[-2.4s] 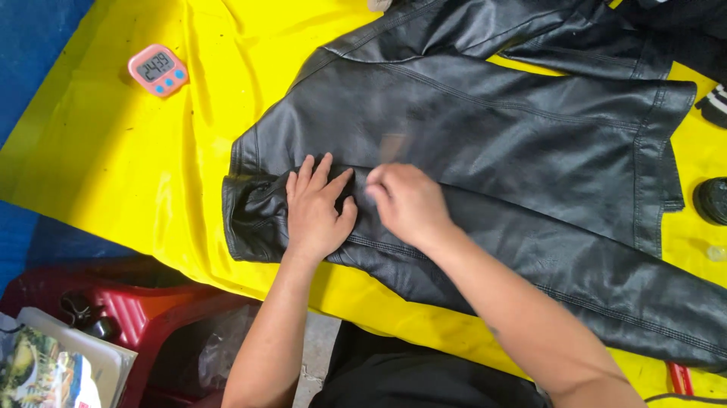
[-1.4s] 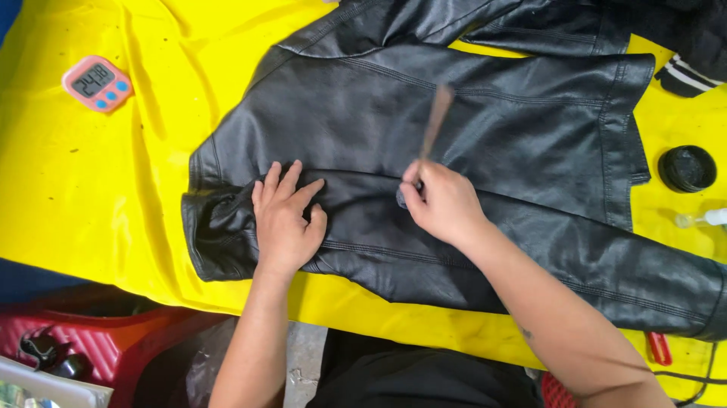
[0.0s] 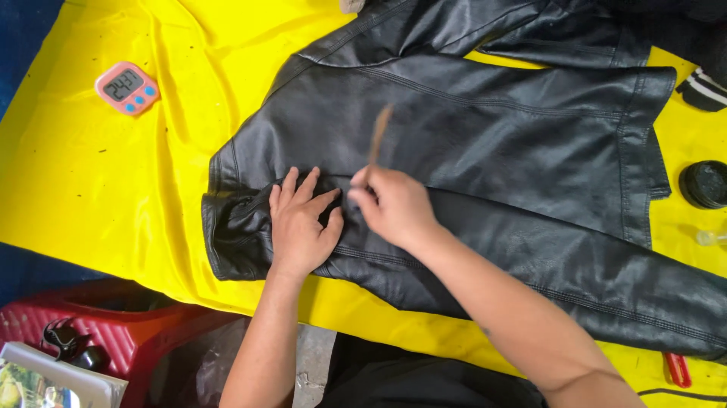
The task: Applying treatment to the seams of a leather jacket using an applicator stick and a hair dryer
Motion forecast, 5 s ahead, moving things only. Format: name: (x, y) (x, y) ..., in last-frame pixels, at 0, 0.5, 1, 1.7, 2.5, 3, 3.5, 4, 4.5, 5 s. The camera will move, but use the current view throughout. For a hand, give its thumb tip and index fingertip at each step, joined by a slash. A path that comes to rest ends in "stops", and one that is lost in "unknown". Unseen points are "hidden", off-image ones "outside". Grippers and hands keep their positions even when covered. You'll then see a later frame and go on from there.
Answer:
wooden applicator stick: (376, 147) (424, 139) (490, 160) (466, 163) (370, 177) (341, 181) (350, 170) (360, 202) (376, 200) (408, 165)
left hand: (336, 210)/(339, 192) (340, 212)/(340, 195) (342, 210)/(340, 192) (341, 211)/(339, 193) (332, 213)/(340, 185) (330, 214)/(338, 193) (317, 211)/(335, 187) (332, 210)/(339, 193) stops
right hand: (355, 192)/(358, 186) (401, 196)/(406, 192) (451, 196)/(456, 191) (429, 209)/(430, 206) (346, 218)/(351, 216) (338, 243)/(357, 243) (348, 235)/(355, 238) (372, 271)/(377, 269) (370, 267)/(377, 265) (385, 235)/(391, 245)

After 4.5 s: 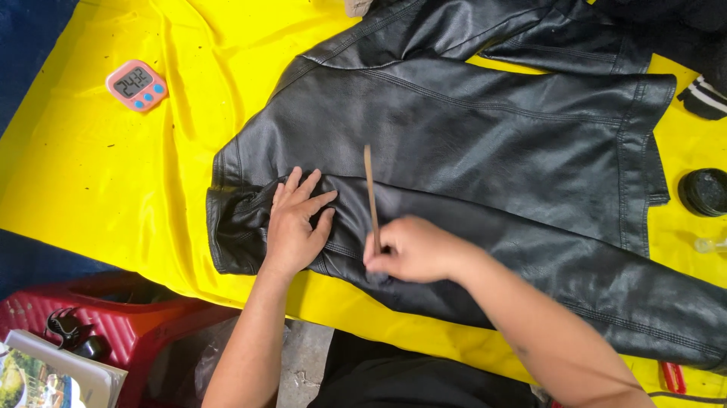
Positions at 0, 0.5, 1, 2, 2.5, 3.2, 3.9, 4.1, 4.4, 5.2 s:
wooden applicator stick: (373, 201) (404, 166) (418, 162) (427, 156) (435, 145) (395, 157) (352, 153) (341, 152) (333, 156) hidden
left hand: (330, 211)/(336, 194) (333, 212)/(336, 193) (370, 238)/(358, 193) (354, 216)/(347, 189) (315, 179)/(307, 163) (306, 181)/(306, 174) (304, 180)/(304, 175) (303, 180)/(305, 174) (300, 181)/(303, 173) (297, 183)/(304, 176)
right hand: (365, 266)/(372, 264) (380, 235)/(386, 245) (382, 211)/(379, 212) (389, 219)/(393, 221) (392, 205)/(391, 208) (365, 188)/(365, 187) (315, 188)/(321, 186) (345, 186)/(350, 181) (333, 183)/(338, 179) (322, 189)/(329, 190)

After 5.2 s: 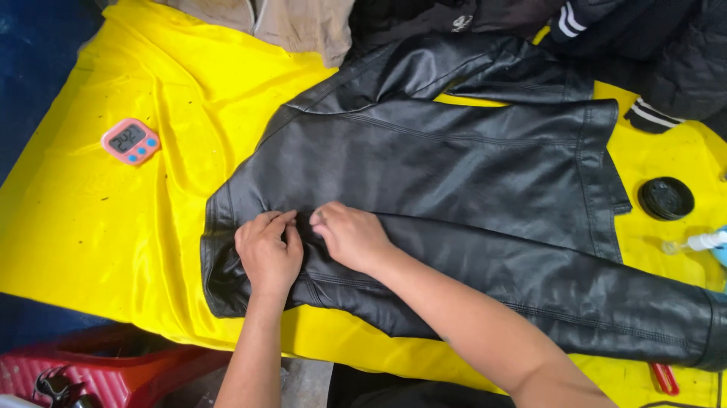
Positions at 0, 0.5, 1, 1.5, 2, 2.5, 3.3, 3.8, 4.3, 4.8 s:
wooden applicator stick: hidden hidden hidden (339, 182) (363, 188) (345, 197) (343, 183) (358, 213) (353, 220) (353, 218)
right hand: (313, 226)/(319, 226) (303, 226)/(300, 225) (313, 218)/(313, 216) (358, 229)/(364, 231) (366, 225)/(376, 228) (343, 224)/(354, 223) (360, 222)/(365, 222) (360, 255)/(372, 253) (347, 263)/(359, 264) (339, 266)/(347, 263)

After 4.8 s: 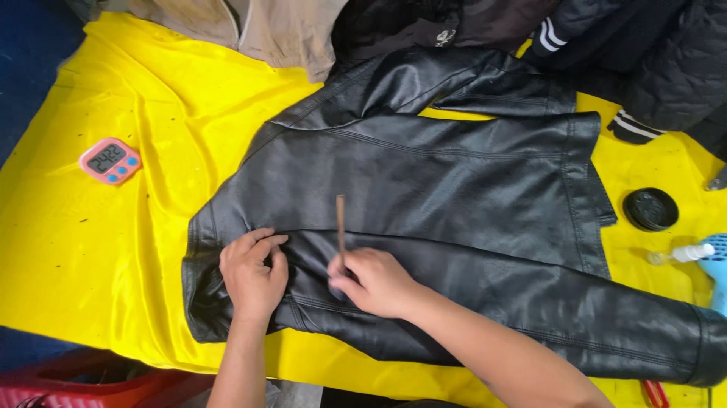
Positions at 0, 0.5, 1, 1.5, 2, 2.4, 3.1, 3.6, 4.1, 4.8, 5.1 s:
wooden applicator stick: (341, 232) (404, 219) (377, 242) (384, 244) (394, 236) (381, 268) (383, 259) (314, 265) (374, 240) (319, 268) (361, 210)
left hand: (271, 248)/(286, 242) (349, 280)/(341, 259) (364, 286)/(359, 253) (309, 263)/(306, 236) (307, 266)/(306, 241) (307, 268)/(306, 241) (304, 267)/(304, 244) stops
right hand: (327, 282)/(335, 278) (374, 272)/(372, 263) (362, 267)/(366, 266) (351, 270)/(352, 265) (390, 279)/(395, 280) (366, 295)/(363, 293) (366, 289)/(366, 289) (318, 285)/(324, 282) (338, 264)/(336, 267) (313, 275)/(317, 269) (361, 267)/(368, 268)

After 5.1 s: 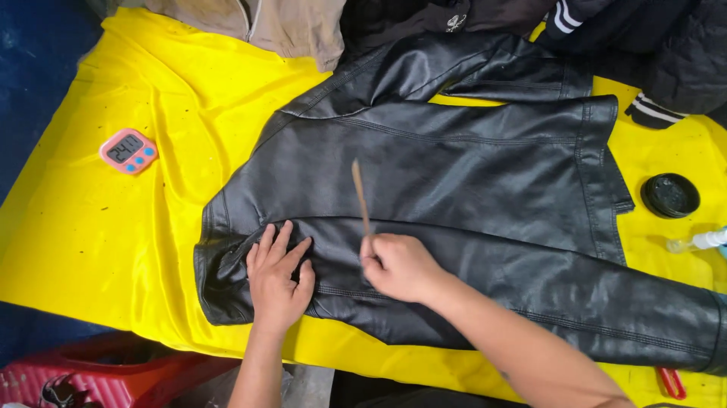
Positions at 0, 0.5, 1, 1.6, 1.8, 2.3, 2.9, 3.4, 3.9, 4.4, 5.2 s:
wooden applicator stick: (363, 206) (345, 222) (333, 221) (323, 212) (354, 205) (356, 218) (359, 233) (371, 247) (448, 220) (460, 231) (363, 254)
left hand: (308, 264)/(311, 243) (306, 266)/(311, 246) (309, 265)/(313, 244) (304, 268)/(309, 248) (302, 266)/(309, 248) (303, 267)/(308, 252) (304, 266)/(309, 252) (359, 272)/(367, 245) (366, 269)/(366, 246) (314, 271)/(313, 248) (311, 274)/(312, 251)
right hand: (362, 262)/(369, 264) (337, 267)/(345, 267) (322, 252)/(328, 248) (312, 235)/(317, 231) (356, 236)/(365, 234) (321, 235)/(324, 229) (356, 257)/(360, 254) (371, 275)/(371, 266) (406, 262)/(407, 254) (421, 273)/(423, 267) (332, 288)/(337, 286)

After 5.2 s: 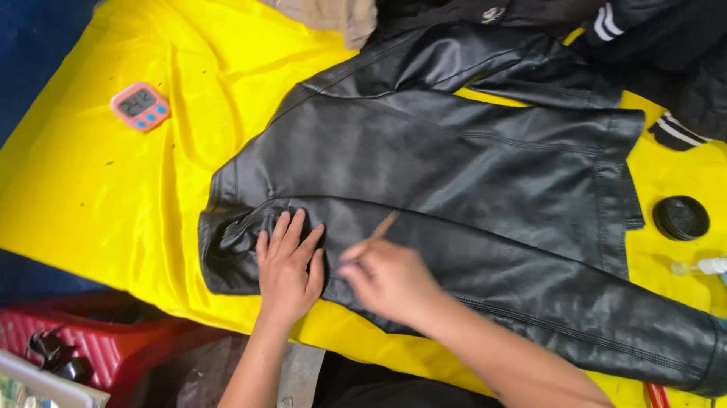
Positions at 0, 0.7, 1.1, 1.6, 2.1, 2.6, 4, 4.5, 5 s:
wooden applicator stick: (376, 236) (370, 242) (390, 234) (329, 236) (326, 236) (368, 199) (314, 220) (349, 193) (337, 190)
left hand: (319, 250)/(322, 228) (317, 252)/(323, 231) (318, 252)/(325, 230) (315, 259)/(322, 233) (308, 255)/(304, 219) (307, 251)/(303, 219) (294, 247)/(284, 218) (291, 244)/(300, 226) (292, 246)/(301, 229)
right hand: (342, 266)/(346, 265) (346, 265)/(349, 263) (379, 283)/(385, 284) (349, 273)/(353, 278) (321, 255)/(324, 260) (331, 232)/(326, 225) (307, 237)/(310, 237) (311, 229)/(309, 229) (315, 246)/(314, 255)

